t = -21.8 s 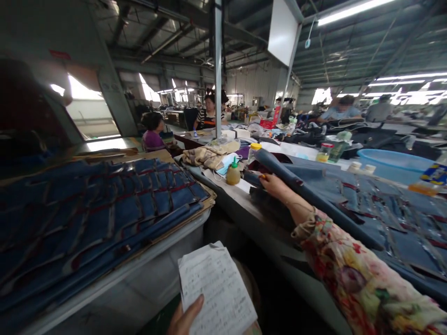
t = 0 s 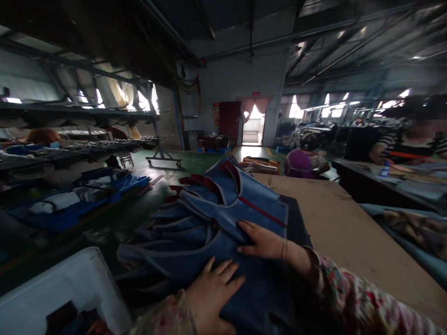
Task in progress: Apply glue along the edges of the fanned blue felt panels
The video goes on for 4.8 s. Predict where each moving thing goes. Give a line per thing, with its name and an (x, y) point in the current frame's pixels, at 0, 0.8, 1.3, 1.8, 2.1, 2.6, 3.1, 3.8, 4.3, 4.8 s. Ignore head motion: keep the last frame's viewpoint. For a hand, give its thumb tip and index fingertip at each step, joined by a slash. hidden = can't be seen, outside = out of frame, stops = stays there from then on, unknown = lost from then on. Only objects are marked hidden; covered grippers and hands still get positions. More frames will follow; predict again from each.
stack of blue felt panels: (210, 237) (271, 226) stops
blue panel with red stripe: hidden (385, 294) (434, 314) outside stops
blue panel with red stripe: hidden (255, 227) (255, 227) (257, 226) (264, 199) (311, 155) (334, 257) (322, 281) (347, 262) (360, 259)
right hand: (240, 249)/(236, 223) outside/(393, 330) outside outside outside outside (417, 282)/(404, 288) (343, 282)/(321, 271) (402, 239)/(384, 225) (419, 268)/(410, 257)

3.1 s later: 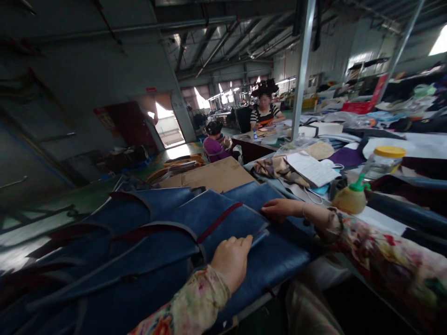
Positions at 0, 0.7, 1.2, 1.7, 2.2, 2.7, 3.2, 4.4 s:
blue panel with red stripe: (218, 228) (204, 262) (227, 225) (243, 211) (246, 206) (245, 207) (245, 207) hidden
blue panel with red stripe: hidden hidden hidden (177, 226) (177, 226) (177, 226) (131, 192) (254, 225)
right hand: (259, 209)/(260, 215) (214, 251)/(203, 253) (242, 189)/(236, 184) (267, 195)/(264, 190) (269, 191)/(264, 189) (278, 198)/(274, 194) (261, 242)/(254, 235) (279, 202)/(275, 201)

